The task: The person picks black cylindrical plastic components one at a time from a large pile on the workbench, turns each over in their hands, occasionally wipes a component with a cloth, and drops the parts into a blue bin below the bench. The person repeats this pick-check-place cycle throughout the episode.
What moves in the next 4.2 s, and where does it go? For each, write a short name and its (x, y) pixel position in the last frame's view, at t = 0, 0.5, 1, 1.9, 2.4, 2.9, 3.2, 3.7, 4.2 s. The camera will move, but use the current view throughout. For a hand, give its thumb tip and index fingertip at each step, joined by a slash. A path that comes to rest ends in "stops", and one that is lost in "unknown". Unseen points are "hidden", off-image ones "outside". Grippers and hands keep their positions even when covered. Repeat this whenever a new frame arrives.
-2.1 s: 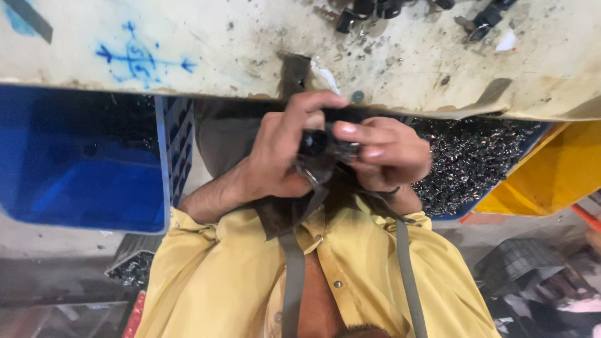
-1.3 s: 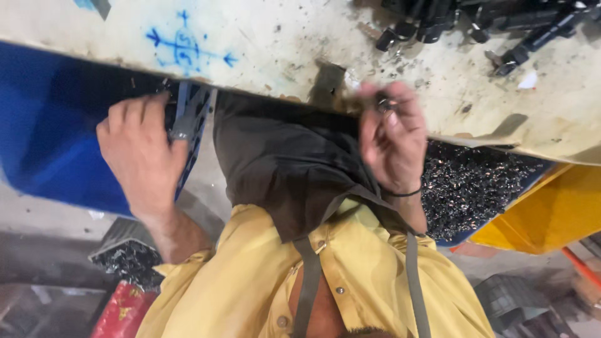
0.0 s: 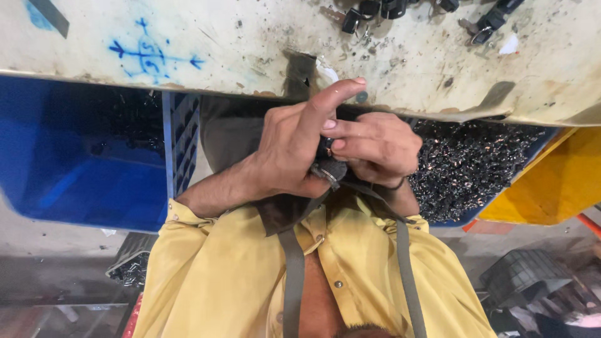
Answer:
black cylindrical lock housing: hidden hidden hidden hidden hidden hidden (205, 60) (314, 201) (338, 154)
handful of small black switch inserts: hidden hidden hidden hidden (476, 162) (510, 188) (521, 187) (473, 141) (351, 156)
left hand: (331, 162)/(350, 85) (335, 156)/(368, 82) (303, 162)/(340, 96) outside unknown
right hand: (341, 146)/(348, 142) (337, 142)/(347, 139) (324, 156)/(317, 144) (451, 127)/(502, 132) (480, 145)/(492, 137) (564, 177)/(555, 172) (568, 182)/(563, 171) (490, 154)/(499, 131) (368, 156)/(371, 153)

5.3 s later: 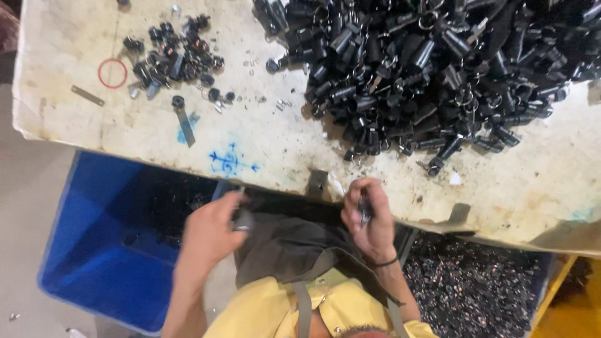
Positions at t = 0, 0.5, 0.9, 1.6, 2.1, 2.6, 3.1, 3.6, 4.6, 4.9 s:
black cylindrical lock housing: hidden (321, 73) (305, 94) (335, 227) hidden hidden hidden hidden hidden hidden
black cylindrical lock housing: hidden hidden hidden hidden hidden (321, 101) (310, 193) (336, 231) hidden hidden
handful of small black switch inserts: (364, 205) (380, 213) (371, 218) hidden hidden (367, 210) (362, 216) (368, 219) (381, 226) (375, 219)
left hand: (249, 227)/(250, 195) (312, 114)/(322, 81) (293, 104)/(296, 82) (341, 247)/(355, 198) (268, 233)/(268, 196) (304, 125)/(308, 92) (311, 207)/(321, 190) (339, 245)/(359, 198) unknown
right hand: (370, 189)/(358, 188) (395, 211)/(379, 199) (385, 214)/(377, 201) (347, 236)/(352, 230) (350, 217)/(349, 202) (381, 204)/(365, 196) (376, 216)/(372, 208) (337, 238)/(341, 229) (396, 225)/(381, 207) (393, 217)/(376, 194)

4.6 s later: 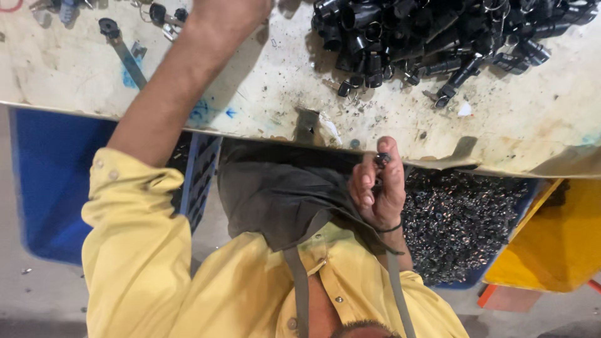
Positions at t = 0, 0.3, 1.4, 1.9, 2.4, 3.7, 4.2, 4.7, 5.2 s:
black cylindrical lock housing: hidden hidden hidden (238, 84) (332, 180) hidden hidden hidden hidden
black cylindrical lock housing: hidden hidden hidden hidden hidden (338, 183) (323, 176) hidden hidden
handful of small black switch inserts: (380, 165) (372, 157) (385, 145) (366, 168) hidden hidden hidden (373, 152) (365, 150)
right hand: (398, 163)/(381, 144) (392, 153)/(374, 129) (398, 146)/(398, 134) (384, 169)/(381, 160) (343, 183)/(350, 178) (340, 189)/(349, 181) (325, 199)/(317, 191) (380, 129)/(362, 129) (380, 150)/(366, 130)

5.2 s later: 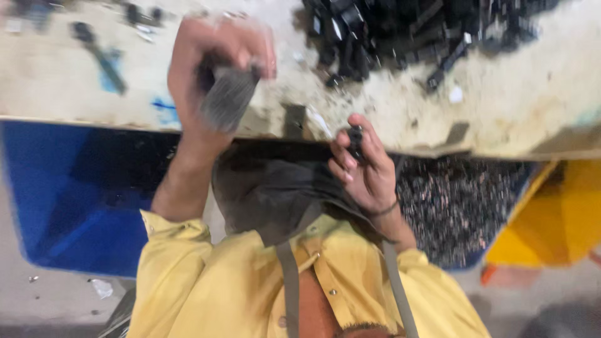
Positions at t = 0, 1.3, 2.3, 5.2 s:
handful of small black switch inserts: (356, 142) hidden (370, 157) hidden
left hand: (258, 63)/(249, 56) (332, 215)/(363, 162) unknown
right hand: (371, 141)/(357, 121) (341, 208)/(337, 197) (384, 164)/(370, 145) (506, 194)/(499, 190)

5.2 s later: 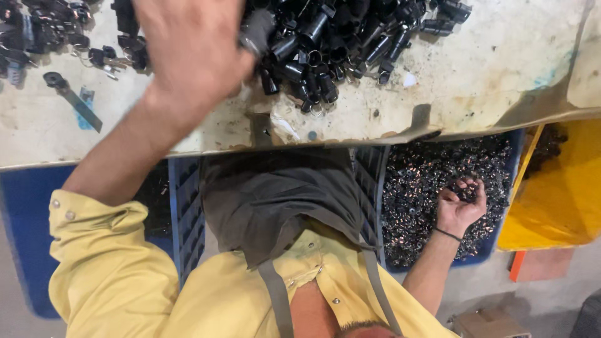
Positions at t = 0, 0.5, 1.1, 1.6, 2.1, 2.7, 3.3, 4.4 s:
black cylindrical lock housing: hidden hidden (266, 107) (305, 179) (296, 173) (185, 198) hidden hidden
handful of small black switch inserts: (466, 192) (493, 204) (361, 167) (330, 155) (323, 165) (322, 148) (319, 147) (311, 173)
left hand: (235, 45)/(228, 0) (347, 67)/(354, 51) (300, 117)/(290, 103) (313, 182)/(307, 162) (308, 184)/(306, 145) (208, 197)/(191, 175) (141, 110)/(111, 82) (302, 186)/(295, 147)
right hand: (493, 169)/(485, 167) (521, 199)/(518, 186) (375, 165)/(362, 150) (345, 147)/(331, 142) (324, 169)/(328, 161) (327, 150)/(315, 134) (331, 133)/(308, 133) (309, 176)/(318, 169)

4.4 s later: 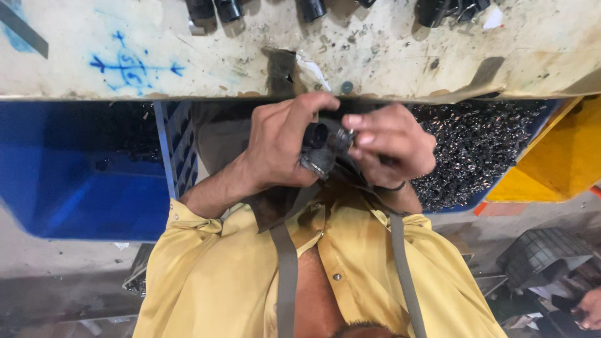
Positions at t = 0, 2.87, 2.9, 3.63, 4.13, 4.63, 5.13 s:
handful of small black switch inserts: (346, 138) (351, 115) (353, 117) (349, 114) (346, 112) (349, 98) hidden
left hand: (329, 148)/(330, 102) (38, 21)/outside (38, 21)/outside (296, 164)/(307, 95) (69, 23)/outside unknown
right hand: (342, 142)/(357, 136) (370, 111)/(363, 105) (368, 113)/(362, 107) (312, 155)/(302, 145) (370, 104)/(330, 81) (374, 92)/(352, 70) (324, 140)/(330, 132)

